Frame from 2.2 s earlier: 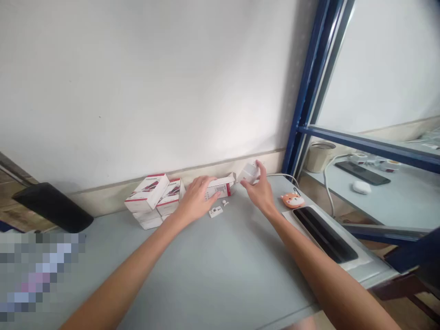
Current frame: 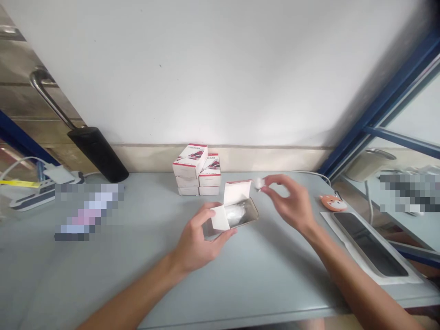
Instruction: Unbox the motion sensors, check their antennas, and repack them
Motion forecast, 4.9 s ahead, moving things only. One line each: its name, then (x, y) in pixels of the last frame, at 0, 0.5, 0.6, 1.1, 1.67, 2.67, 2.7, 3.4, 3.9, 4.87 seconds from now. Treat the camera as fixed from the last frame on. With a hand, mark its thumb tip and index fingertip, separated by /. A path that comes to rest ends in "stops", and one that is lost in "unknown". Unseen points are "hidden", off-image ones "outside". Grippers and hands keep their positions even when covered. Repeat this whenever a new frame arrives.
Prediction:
white and red carton: (236, 211) (227, 211) (224, 213) (227, 211) (229, 205) (230, 217) (230, 217) (232, 216) (235, 213) (246, 203)
white mounting bracket: (258, 183) (230, 211) (227, 213) (226, 209) (230, 210) (233, 222) (232, 222) (229, 213) (233, 213) hidden
left hand: (229, 231)/(218, 228) (227, 233)/(215, 214) (226, 232)/(213, 214) (221, 223)/(207, 201) (217, 218)/(223, 208) (228, 229)/(217, 221) (229, 229)/(217, 221) (228, 225)/(205, 197) (229, 224)/(230, 206) (243, 210)/(246, 196)
right hand: (265, 191)/(267, 190) (243, 211)/(240, 218) (237, 212)/(237, 221) (256, 179)/(249, 170) (260, 186)/(258, 189) (248, 202)/(250, 212) (247, 203)/(249, 212) (257, 189)/(243, 178) (247, 203)/(244, 185) (259, 194)/(256, 198)

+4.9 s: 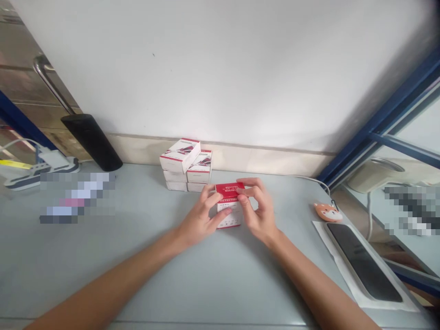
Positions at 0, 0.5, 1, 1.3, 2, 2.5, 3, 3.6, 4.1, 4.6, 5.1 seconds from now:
white and red carton: (229, 204) (218, 198) (219, 162) (196, 150) (229, 160) (293, 162) (288, 158) (290, 163) stops
white and red carton: (180, 156) (180, 156) (174, 155) (173, 153) (205, 161) (270, 160) (266, 158) (271, 159) (233, 170) (218, 206) (210, 210)
white and red carton: (175, 176) (175, 176) (175, 176) (175, 176) (206, 184) (270, 180) (267, 180) (263, 174) stops
white and red carton: (177, 186) (177, 186) (177, 186) (177, 186) (206, 195) (268, 189) (266, 189) stops
white and red carton: (199, 167) (199, 167) (199, 167) (199, 167) (229, 182) (287, 182) (285, 180) (288, 185) stops
white and red carton: (197, 187) (197, 187) (197, 187) (197, 187) (226, 193) (281, 191) (280, 190) (282, 194) stops
left hand: (226, 211)/(228, 197) (207, 193)/(206, 179) (176, 164)/(165, 153) (168, 161)/(165, 151) unknown
right hand: (242, 195)/(238, 199) (221, 214)/(230, 176) (220, 174)/(222, 160) (182, 172)/(179, 153) (240, 169)/(239, 157) (312, 169)/(296, 165) (306, 168)/(292, 167) (307, 169)/(302, 160) (268, 173)/(271, 157) (219, 205)/(226, 187) (240, 185)/(226, 190)

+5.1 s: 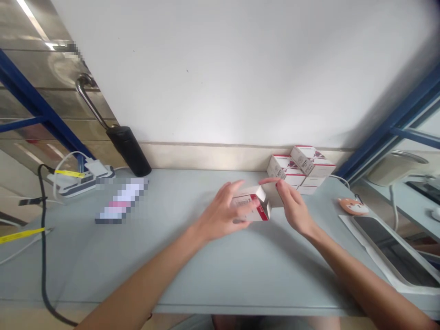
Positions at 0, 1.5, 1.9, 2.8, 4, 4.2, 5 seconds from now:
white and red carton: (250, 204) (237, 193) (235, 188) (203, 183) stops
white motion sensor: hidden hidden (248, 187) (253, 188) (240, 193) (248, 200) (257, 202)
left hand: (248, 219)/(257, 204) (229, 201)/(248, 193) (230, 199)/(241, 181) (229, 199)/(233, 177) (239, 195)/(237, 184) (248, 211)/(243, 193) (241, 199)/(245, 195)
right hand: (278, 181)/(260, 186) (250, 198)/(252, 203) (261, 188)/(254, 187) (270, 176)/(270, 178) (259, 183)/(253, 188) (260, 178)/(251, 185) (324, 149)/(314, 161)

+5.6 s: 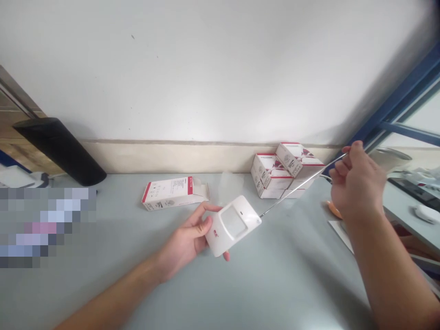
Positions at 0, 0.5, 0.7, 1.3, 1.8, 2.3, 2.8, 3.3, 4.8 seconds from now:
white motion sensor: (232, 225) (213, 222) (208, 221) (202, 218) (206, 211) (196, 205) (203, 212) (200, 207) (229, 208)
clear plastic bag: (230, 185) (230, 185) (230, 185) (230, 185) (230, 185) (241, 183) (255, 183) (242, 185) (232, 194)
left hand: (214, 217)/(220, 216) (201, 208)/(211, 210) (199, 207)/(208, 207) (198, 205)/(201, 211) (194, 199)/(198, 215) (188, 198)/(192, 208) (192, 200)/(200, 210) (191, 198)/(197, 206) (215, 223)/(213, 199)

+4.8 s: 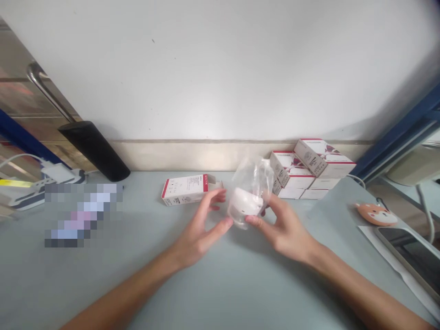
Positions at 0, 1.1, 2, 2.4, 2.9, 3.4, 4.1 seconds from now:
white motion sensor: (245, 205) (239, 207) (235, 210) (234, 212) (231, 208) (216, 195) (237, 201)
clear plastic bag: (249, 191) (241, 203) (237, 209) (237, 212) (231, 206) (221, 198) (240, 203)
left hand: (232, 220)/(228, 196) (238, 222)/(239, 212) (235, 224)/(234, 210) (236, 224)/(233, 205) (237, 220)/(233, 210) (213, 192)/(220, 188) (224, 213)/(224, 197)
right hand: (246, 216)/(241, 202) (238, 229)/(235, 215) (236, 229)/(235, 213) (237, 233)/(235, 217) (236, 232)/(236, 221) (265, 190)/(256, 187) (259, 193)/(262, 199)

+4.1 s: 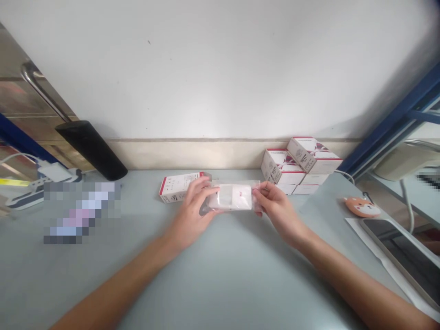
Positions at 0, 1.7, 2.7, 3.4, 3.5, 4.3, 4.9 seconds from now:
white and red carton: (180, 187) (180, 187) (220, 206) (209, 196) (211, 197) (217, 205) (226, 214)
white motion sensor: (232, 197) (219, 220) (250, 176) (236, 170) (237, 173) (231, 191) hidden
clear plastic bag: (234, 197) (219, 216) (252, 172) (238, 168) (240, 170) (231, 188) hidden
left hand: (219, 209)/(220, 194) (209, 188)/(215, 211) (224, 221)/(225, 195) (218, 206)/(209, 185) (220, 208)/(210, 186) (224, 219)/(209, 180) (225, 227)/(224, 192)
right hand: (252, 188)/(256, 195) (229, 244)/(232, 198) (248, 197)/(261, 183) (250, 209)/(233, 198) (252, 210)/(235, 199) (246, 210)/(236, 193) (249, 226)/(238, 197)

